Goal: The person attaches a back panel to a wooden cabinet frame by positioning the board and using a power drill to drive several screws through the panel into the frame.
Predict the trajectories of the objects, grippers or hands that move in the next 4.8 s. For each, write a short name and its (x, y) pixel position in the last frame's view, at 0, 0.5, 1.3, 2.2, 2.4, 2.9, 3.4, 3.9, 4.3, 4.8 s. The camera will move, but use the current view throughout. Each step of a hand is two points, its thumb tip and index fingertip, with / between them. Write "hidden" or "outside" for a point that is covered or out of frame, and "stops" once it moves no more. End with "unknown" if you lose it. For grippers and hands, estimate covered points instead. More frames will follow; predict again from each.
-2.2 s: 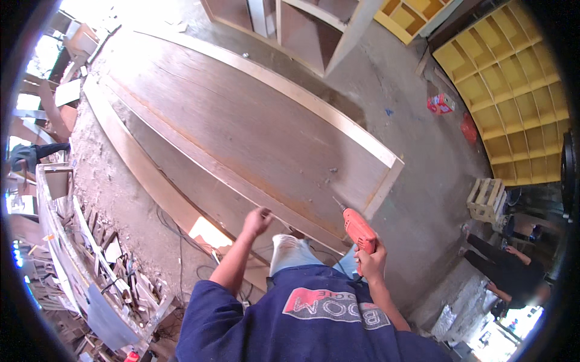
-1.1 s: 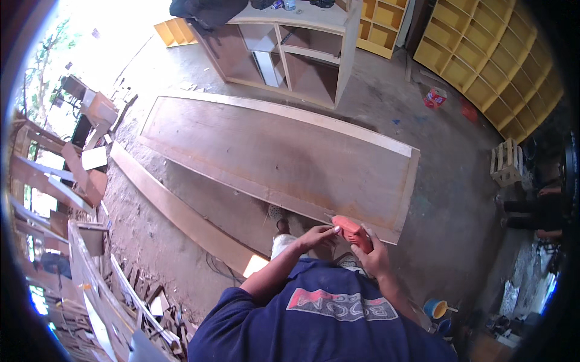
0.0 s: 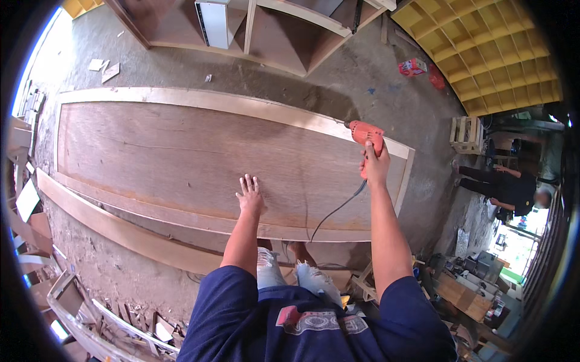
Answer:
orange corded power drill: (367, 137) (371, 136) (368, 133) (364, 180) (345, 172) (288, 121) (285, 117) (284, 115) (271, 147) (204, 109)
right hand: (368, 142)/(371, 137) (371, 141)/(376, 137) (369, 139)/(375, 136) (367, 193)/(367, 188) (346, 185)/(347, 179) (287, 133)/(291, 132) (284, 127)/(290, 127) (279, 127)/(290, 123) (270, 163)/(276, 159) (203, 125)/(216, 109)

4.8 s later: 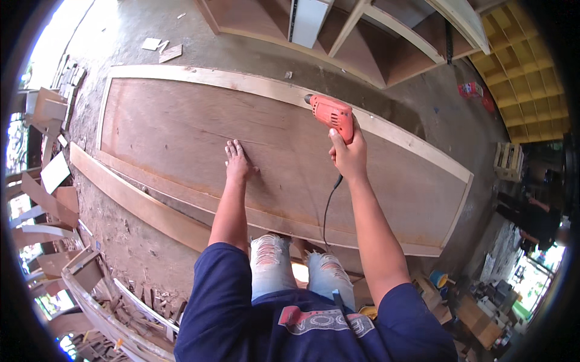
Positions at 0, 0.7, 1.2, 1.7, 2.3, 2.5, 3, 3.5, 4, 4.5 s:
orange corded power drill: (333, 114) (314, 102) (312, 103) (314, 101) (309, 98) (308, 101) (256, 96) (211, 75) (211, 76) (215, 77)
right hand: (334, 131)/(344, 116) (312, 117)/(332, 103) (308, 120)/(316, 119) (308, 118)/(324, 112) (309, 115)/(325, 96) (308, 118)/(323, 98) (251, 117)/(268, 103) (205, 90)/(220, 79) (204, 91)/(220, 81) (206, 95)/(224, 85)

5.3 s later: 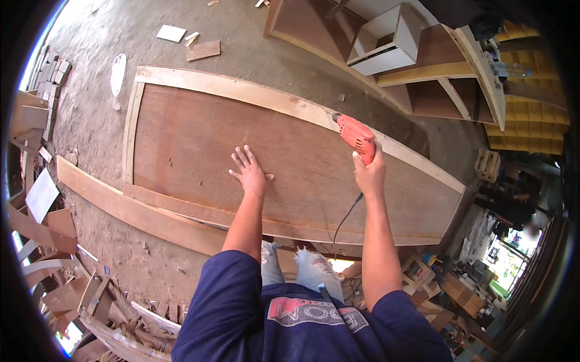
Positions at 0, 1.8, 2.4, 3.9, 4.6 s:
orange corded power drill: (356, 136) (253, 105) (248, 90) (176, 70) (176, 69)
left hand: (272, 177)/(245, 147) (192, 142)/(167, 115) stops
right hand: (357, 155)/(370, 138) (251, 128)/(258, 116) (251, 110)/(256, 100) (177, 87)/(190, 67) (177, 84)/(190, 63)

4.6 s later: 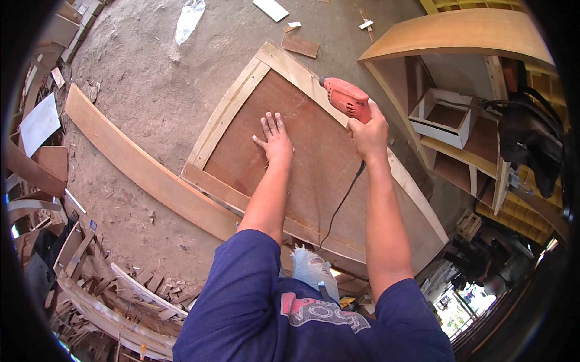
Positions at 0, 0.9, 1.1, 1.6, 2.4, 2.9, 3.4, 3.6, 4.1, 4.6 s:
orange corded power drill: (348, 99) (341, 92) (331, 90) (306, 63) (288, 54) (291, 78) (277, 83) (276, 82) (274, 84) (276, 80)
right hand: (352, 120)/(361, 101) (348, 111)/(352, 90) (339, 112)/(340, 94) (312, 83)/(312, 67) (301, 69)/(307, 53) (300, 95)/(302, 75) (288, 98)/(291, 78) (286, 97)/(289, 79) (285, 96)/(289, 79) (286, 94)/(289, 74)

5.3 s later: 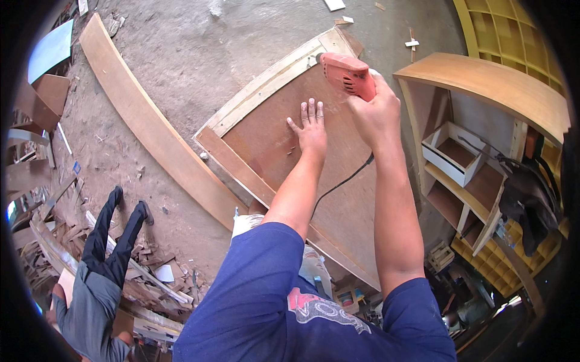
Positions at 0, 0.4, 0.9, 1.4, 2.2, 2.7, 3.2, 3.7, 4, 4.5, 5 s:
orange corded power drill: (347, 75) (349, 74) (345, 76) (338, 107) (294, 120) (289, 121) (295, 122) (279, 126) (268, 131) (267, 134) (253, 125)
right hand: (356, 94)/(362, 76) (356, 93)/(361, 77) (355, 94)/(362, 80) (349, 132)/(351, 111) (311, 143)/(310, 106) (304, 142)/(306, 109) (309, 144)/(310, 106) (297, 149)/(297, 115) (288, 159)/(284, 126) (278, 161)/(281, 130) (272, 145)/(274, 125)

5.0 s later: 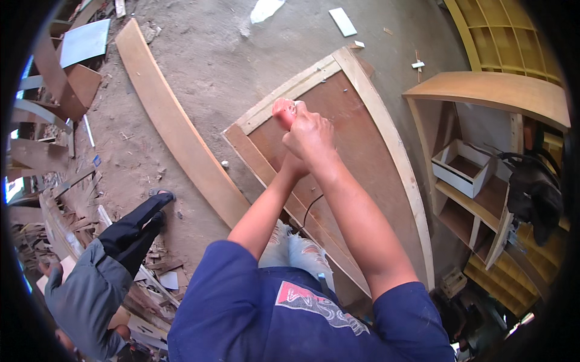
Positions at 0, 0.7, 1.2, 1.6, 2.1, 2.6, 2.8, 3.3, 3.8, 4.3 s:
orange corded power drill: (285, 113) (290, 118) (291, 118) (293, 115) (285, 100) (292, 99) (286, 98) (275, 122) (253, 136) (245, 142)
left hand: (323, 154)/(320, 138) (309, 126)/(308, 123) (308, 146)/(304, 144) (311, 139)/(308, 137) (295, 108)/(288, 112) (315, 98)/(308, 103) (310, 103)/(303, 108) (294, 133)/(290, 135) (269, 146)/(265, 147) (248, 132)/(245, 138)
right hand: (299, 131)/(302, 115) (286, 141)/(301, 130) (281, 150)/(295, 141) (283, 147)/(297, 138) (277, 129)/(298, 114) (296, 119)/(308, 106) (290, 122)/(304, 104) (280, 155)/(295, 135) (260, 169)/(273, 147) (243, 161)/(259, 134)

